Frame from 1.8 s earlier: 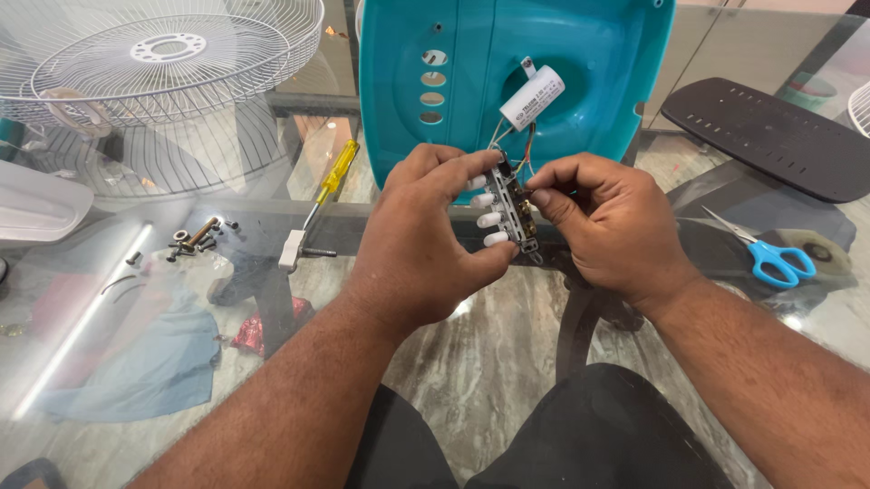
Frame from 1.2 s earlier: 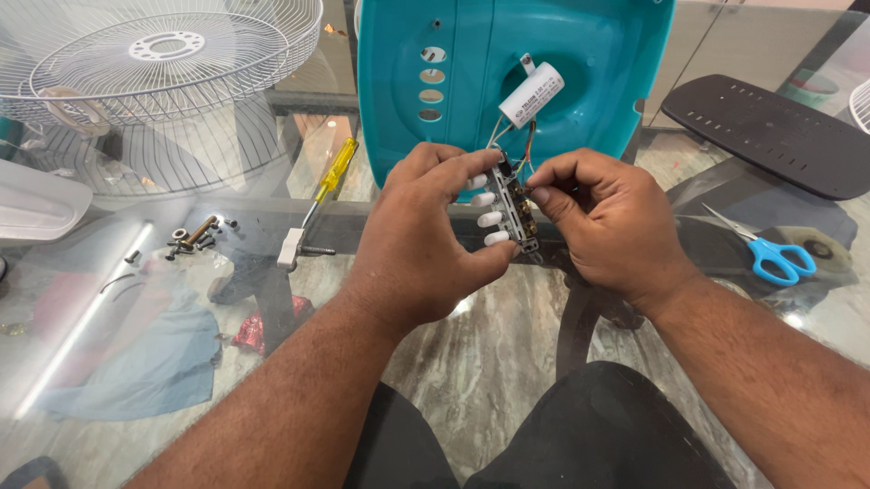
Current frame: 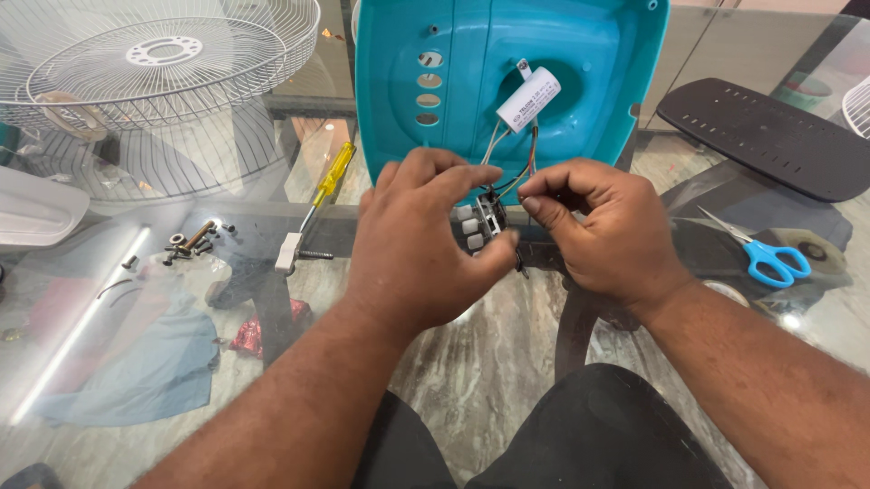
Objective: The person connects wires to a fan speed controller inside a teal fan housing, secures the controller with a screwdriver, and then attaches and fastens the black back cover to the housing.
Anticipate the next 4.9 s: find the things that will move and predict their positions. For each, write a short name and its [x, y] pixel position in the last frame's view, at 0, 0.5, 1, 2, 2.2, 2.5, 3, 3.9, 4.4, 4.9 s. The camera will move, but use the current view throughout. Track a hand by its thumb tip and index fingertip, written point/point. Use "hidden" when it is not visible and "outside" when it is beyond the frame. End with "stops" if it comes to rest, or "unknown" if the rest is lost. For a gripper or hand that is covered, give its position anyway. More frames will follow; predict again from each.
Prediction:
fan speed switch with white buttons: [485, 223] [513, 235] [513, 235] [513, 235] [513, 235] [496, 227] stops
left hand: [503, 240]/[494, 178] [509, 189]/[493, 210] [520, 193]/[495, 181] [499, 174]/[461, 216] [533, 262]/[461, 177] [502, 277]/[470, 181] [493, 265]/[476, 181] [499, 265]/[478, 177] [498, 266]/[478, 178] [497, 266]/[475, 169]

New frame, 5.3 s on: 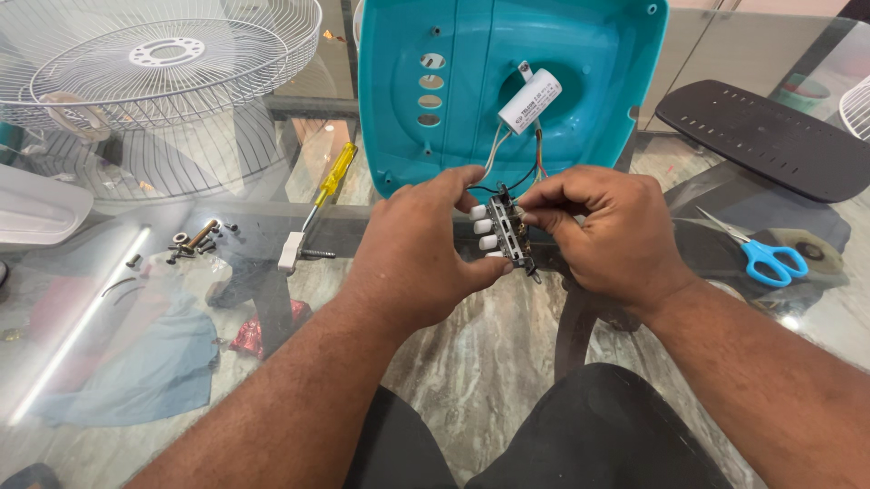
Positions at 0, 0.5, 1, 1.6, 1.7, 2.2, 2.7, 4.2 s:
fan speed switch with white buttons: [503, 230] [502, 231] [503, 229] [506, 231] [505, 230] [491, 221] [507, 205] [520, 244]
left hand: [500, 268]/[478, 170] [502, 274]/[477, 176] [500, 268]/[477, 168] [501, 268]/[480, 168] [500, 268]/[478, 167] [492, 258]/[464, 174] [514, 240]/[473, 156] [537, 191]/[520, 196]
right hand: [530, 212]/[527, 199] [539, 215]/[519, 209] [534, 209]/[542, 184] [533, 211]/[561, 176] [541, 204]/[569, 168] [552, 192]/[546, 185] [554, 199]/[545, 185] [538, 187]/[533, 181]

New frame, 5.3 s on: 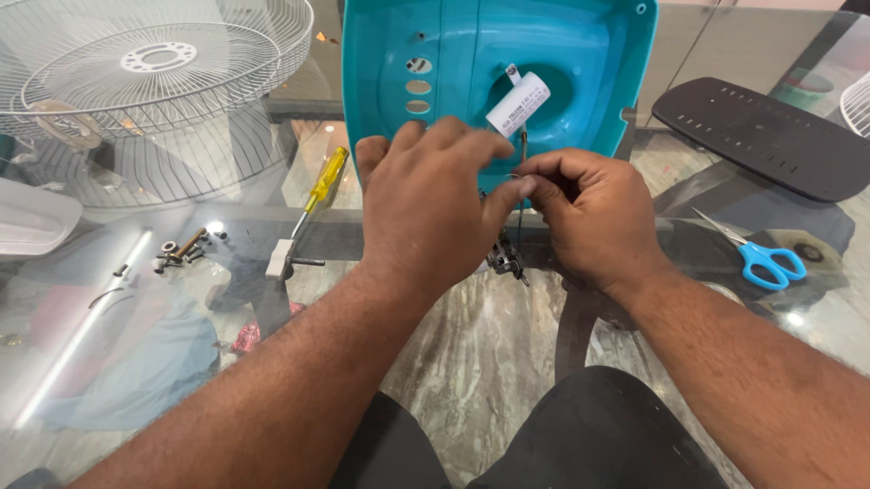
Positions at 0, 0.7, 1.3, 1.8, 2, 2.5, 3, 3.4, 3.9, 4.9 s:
fan speed switch with white buttons: [503, 250] [503, 250] [478, 196] [480, 191] [475, 193] [498, 230] [473, 203] [480, 198] [484, 207] [486, 197]
thin colored fan wires: [523, 156] [522, 163] [519, 162] [515, 168] [515, 169] [518, 165] [511, 169] [512, 164] [512, 169] [519, 163]
left hand: [524, 185]/[501, 161] [525, 288]/[463, 188] [490, 247]/[445, 163] [490, 237]/[451, 160] [486, 232]/[445, 162] [504, 280]/[475, 197] [494, 249]/[440, 184] [500, 238]/[448, 178] [500, 253]/[457, 177] [492, 246]/[465, 168]
right hand: [519, 180]/[516, 178] [531, 180]/[525, 173] [541, 186]/[537, 180] [516, 204]/[511, 198] [521, 203]/[516, 198] [519, 198]/[515, 192] [530, 191]/[526, 189] [516, 207]/[509, 201] [516, 207]/[508, 204] [521, 201]/[506, 200]

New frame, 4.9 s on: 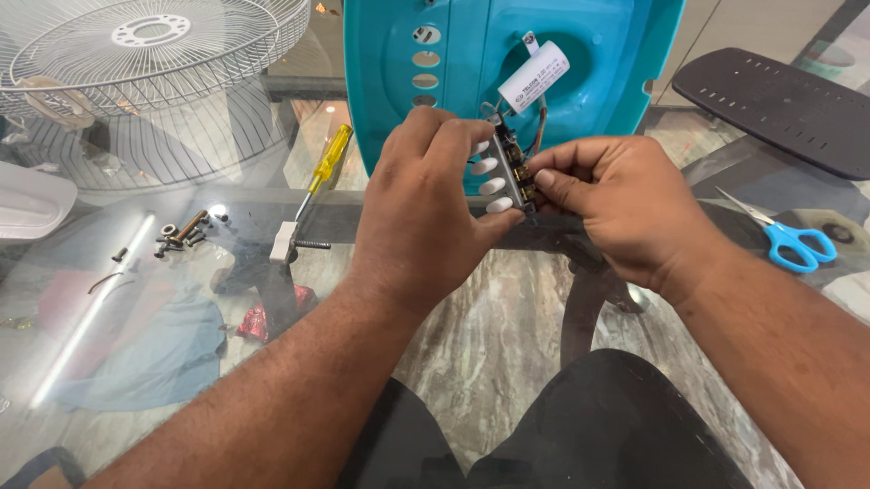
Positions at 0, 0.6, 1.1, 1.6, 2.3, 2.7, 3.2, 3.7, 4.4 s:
left hand: [510, 220]/[486, 135] [512, 219]/[487, 136] [514, 218]/[491, 134] [518, 219]/[502, 136] [507, 210]/[492, 132] [515, 214]/[499, 134] [518, 212]/[493, 131] [532, 213]/[489, 136] [534, 219]/[499, 137]
right hand: [541, 173]/[524, 173] [542, 169]/[541, 160] [551, 154]/[542, 162] [550, 162]/[529, 141] [532, 198]/[526, 171] [533, 189]/[529, 171] [546, 159]/[535, 159] [555, 158]/[560, 134] [551, 159]/[549, 142]

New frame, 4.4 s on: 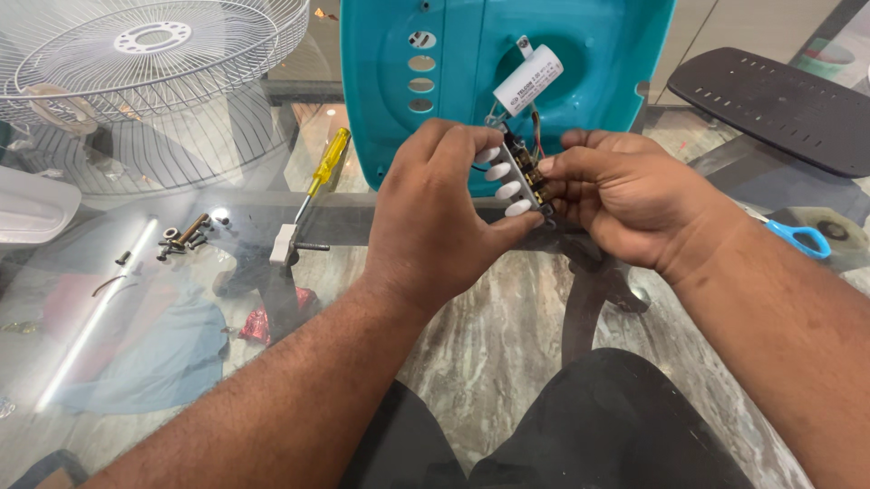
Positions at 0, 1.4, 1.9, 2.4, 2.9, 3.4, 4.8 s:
fan speed switch with white buttons: [517, 174] [487, 152] [496, 162] [497, 169] [487, 187] [471, 155] [471, 155]
left hand: [531, 220]/[496, 139] [514, 198]/[452, 123] [515, 210]/[469, 133] [513, 214]/[468, 134] [507, 241]/[457, 150] [528, 197]/[515, 201] [523, 180]/[495, 218]
right hand: [548, 160]/[546, 143] [552, 166]/[542, 141] [580, 169]/[564, 151] [571, 168]/[565, 143] [565, 172]/[555, 147] [556, 177]/[551, 150] [549, 182]/[545, 153]

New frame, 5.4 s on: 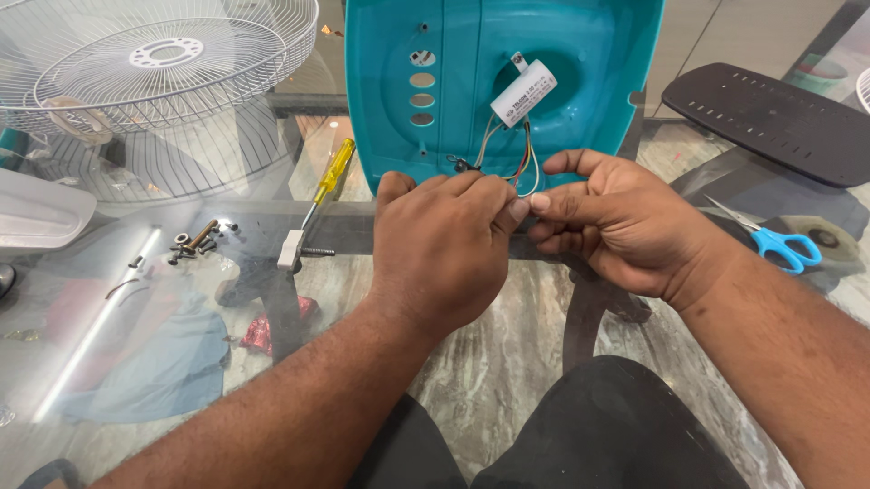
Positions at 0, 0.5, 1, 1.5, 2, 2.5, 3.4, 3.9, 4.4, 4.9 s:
fan speed switch with white buttons: [466, 167] [486, 198] [491, 196] [488, 183] [495, 184] [496, 185] [496, 187] [486, 199] [486, 191] [486, 184]
left hand: [517, 204]/[495, 226] [530, 224]/[451, 177] [507, 236]/[457, 173] [501, 216]/[458, 152] [505, 219]/[467, 155] [505, 220]/[468, 156] [507, 222]/[468, 157] [493, 233]/[455, 166] [514, 207]/[508, 201] [501, 211]/[483, 236]
right hand: [548, 194]/[542, 166] [565, 177]/[567, 153] [558, 174]/[571, 149] [569, 194]/[559, 174] [562, 172]/[565, 154] [557, 174]/[562, 156] [558, 176]/[562, 154] [561, 173]/[563, 150] [552, 180]/[554, 156] [517, 227]/[516, 207]

